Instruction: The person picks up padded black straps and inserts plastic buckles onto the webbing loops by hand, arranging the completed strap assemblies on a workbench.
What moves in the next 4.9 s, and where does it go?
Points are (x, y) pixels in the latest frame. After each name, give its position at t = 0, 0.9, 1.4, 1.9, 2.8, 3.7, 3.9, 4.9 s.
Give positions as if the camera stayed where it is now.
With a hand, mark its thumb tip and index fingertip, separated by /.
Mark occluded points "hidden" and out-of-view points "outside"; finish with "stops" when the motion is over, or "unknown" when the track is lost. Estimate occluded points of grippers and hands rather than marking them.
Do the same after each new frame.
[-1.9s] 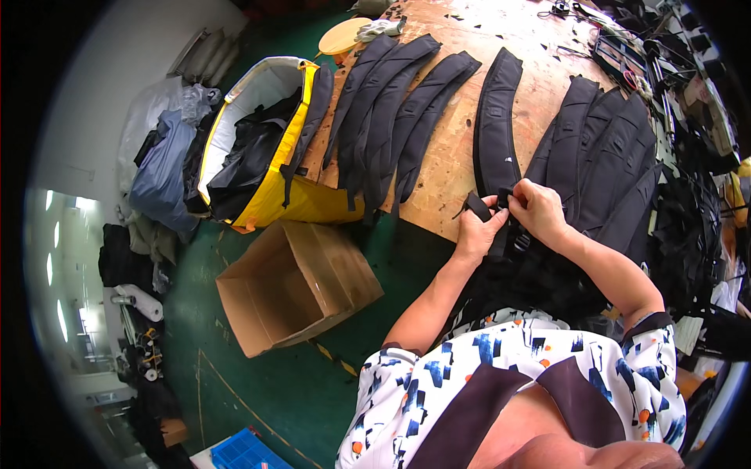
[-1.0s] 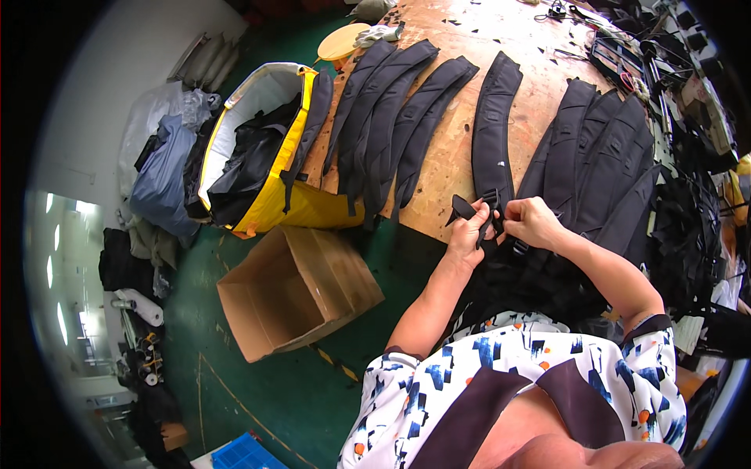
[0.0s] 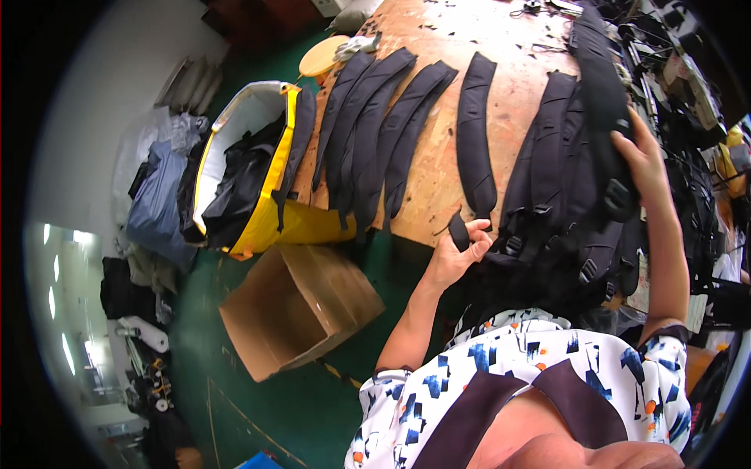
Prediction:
padded black strap with white logo: (603, 100) (638, 165) stops
black plastic buckle with webbing: (617, 196) hidden hidden (638, 226) stops
black plastic buckle with webbing: hidden hidden hidden (479, 236) (461, 210) (442, 211) (434, 214) (461, 228)
black plastic buckle with webbing: (459, 231) (492, 231) (464, 236) (444, 237) (432, 218) (421, 222) (415, 228) (440, 233)
left hand: (487, 240)/(488, 221) (513, 246)/(517, 236) (468, 228)/(496, 228) (496, 243)/(483, 210) (475, 208)/(471, 214) (453, 211)/(455, 200) (447, 209)/(446, 200) (464, 228)/(457, 210)
right hand: (615, 131)/(618, 103) (524, 230)/(515, 216) (573, 150)/(571, 136) (499, 235)/(471, 197) (491, 212)/(487, 196) (468, 222)/(482, 217) (473, 241)/(488, 238) (485, 212)/(505, 208)

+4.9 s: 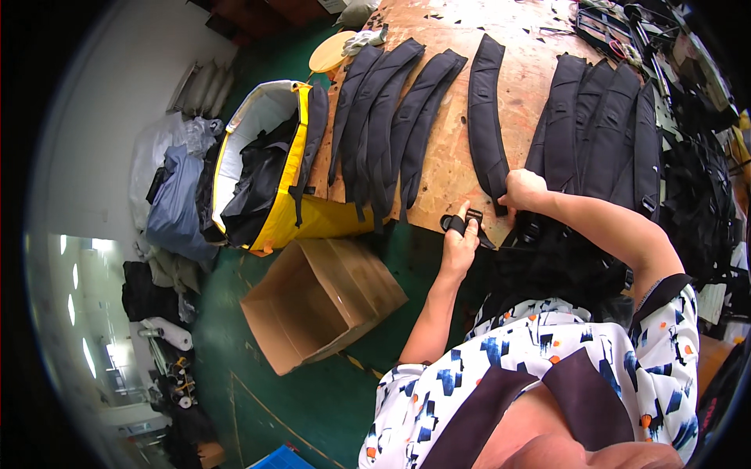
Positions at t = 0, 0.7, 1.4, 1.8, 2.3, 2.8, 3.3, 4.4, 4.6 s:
black plastic buckle with webbing: (473, 218) (477, 211) (483, 207) (484, 204) (489, 200) (497, 202) (496, 193) (484, 192) (482, 187)
black plastic buckle with webbing: (453, 224) (458, 211) (459, 208) (463, 207) (467, 199) (471, 201) (474, 205) (463, 201) (460, 197)
left hand: (476, 218)/(468, 201) (482, 211)/(482, 207) (487, 208)/(484, 194) (489, 207)/(488, 195) (493, 197)/(496, 188) (495, 201)/(491, 197) (504, 201)/(503, 193) (481, 191)/(486, 187) (476, 187)/(482, 189)
right hand: (497, 201)/(517, 196) (483, 181)/(489, 185) (488, 191)/(493, 198) (492, 198)/(502, 204) (497, 204)/(505, 205) (502, 197)/(508, 203) (502, 182)/(509, 187) (506, 210)/(512, 211) (505, 183)/(507, 174)

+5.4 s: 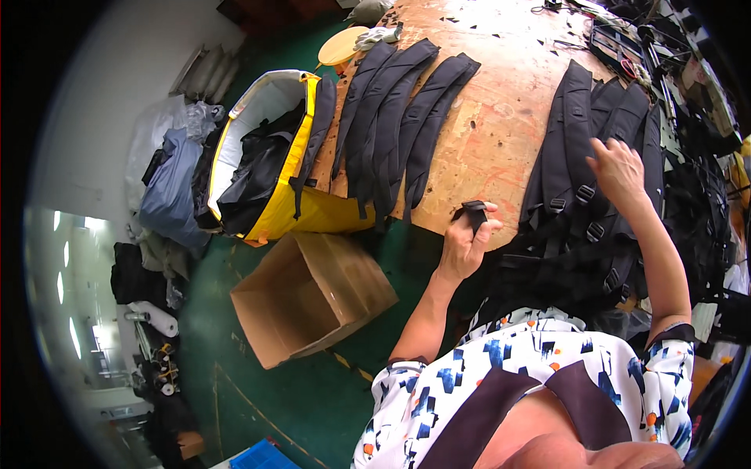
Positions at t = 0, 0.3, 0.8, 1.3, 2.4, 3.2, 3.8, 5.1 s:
padded black strap: (431, 127) (431, 127) (431, 127) (431, 127) (435, 126) (462, 144) stops
black plastic buckle with webbing: (473, 213) (502, 233) (500, 228) (484, 209) (397, 247) (463, 235) (470, 225) (473, 214)
left hand: (488, 222)/(498, 217) (494, 254)/(494, 260) (498, 238)/(493, 194) (496, 217)/(489, 192) (393, 249)/(388, 224) (466, 236)/(463, 230) (474, 231)/(471, 217) (474, 218)/(476, 208)
right hand: (592, 165)/(596, 149) (512, 226)/(482, 196) (511, 213)/(499, 213) (517, 162)/(508, 153) (422, 180)/(409, 167) (492, 219)/(505, 211) (476, 209)/(483, 216) (490, 193)/(495, 198)

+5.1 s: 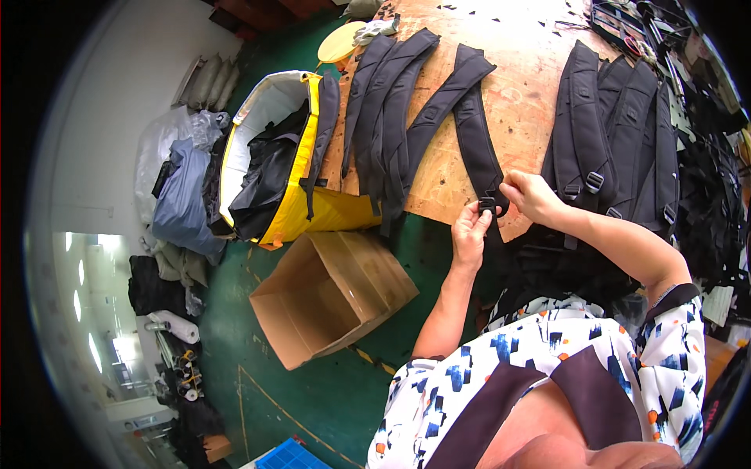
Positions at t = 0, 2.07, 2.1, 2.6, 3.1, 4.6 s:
right hand: (502, 182)/(508, 187) (495, 194)/(503, 196) (494, 194)/(503, 196) (496, 196)/(499, 203) (497, 196)/(502, 203) (503, 199)/(509, 207)

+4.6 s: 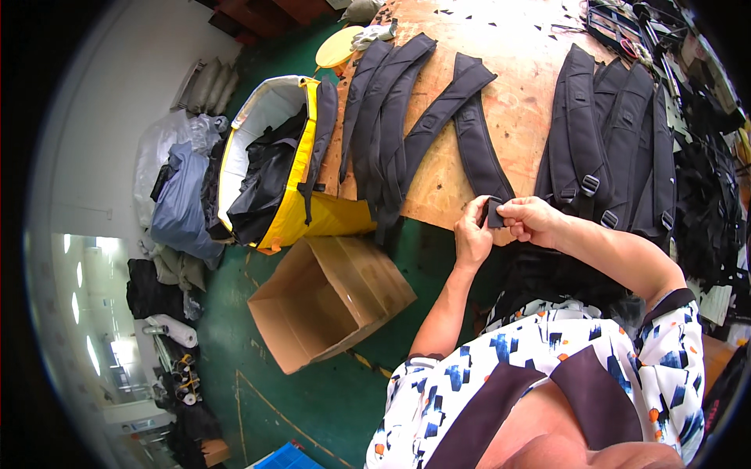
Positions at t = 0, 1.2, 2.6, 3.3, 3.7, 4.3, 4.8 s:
padded black strap: (474, 138) (473, 141) (475, 139) (513, 123) (538, 127) (530, 131) (530, 131)
padded black strap: (434, 118) (434, 118) (434, 118) (434, 118) (479, 109) (526, 116) (528, 112)
black plastic buckle with webbing: (493, 212) (494, 210) (494, 206) (520, 194) (521, 210) stops
left hand: (497, 209)/(490, 195) (501, 212)/(494, 201) (483, 207)/(491, 208) (469, 189)/(464, 183) (439, 158)/(425, 148) (489, 156)/(457, 139) (489, 157)/(460, 139)
right hand: (500, 203)/(506, 212) (503, 205)/(510, 207) (505, 215)/(510, 212) (532, 165)/(522, 153) (541, 191)/(539, 189) (669, 255)/(670, 248) (686, 282)/(687, 281)

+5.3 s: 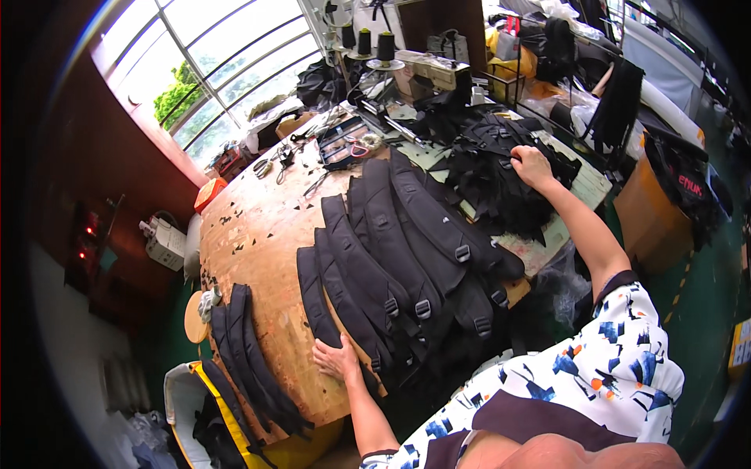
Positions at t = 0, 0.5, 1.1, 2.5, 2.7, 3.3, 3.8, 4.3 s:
padded black strap: (313, 303) (315, 299) hidden (314, 346) (314, 346) (320, 346) stops
black plastic buckle: hidden hidden (459, 120) (372, 403) (363, 409) (373, 403) (377, 403) (378, 398)
right hand: (513, 156)/(514, 152) (472, 146)/(473, 142) (459, 129)/(447, 115) (374, 399)/(357, 392) (368, 406)/(349, 396) (383, 388)/(394, 384) (367, 382)/(375, 382) (371, 383)/(379, 385)

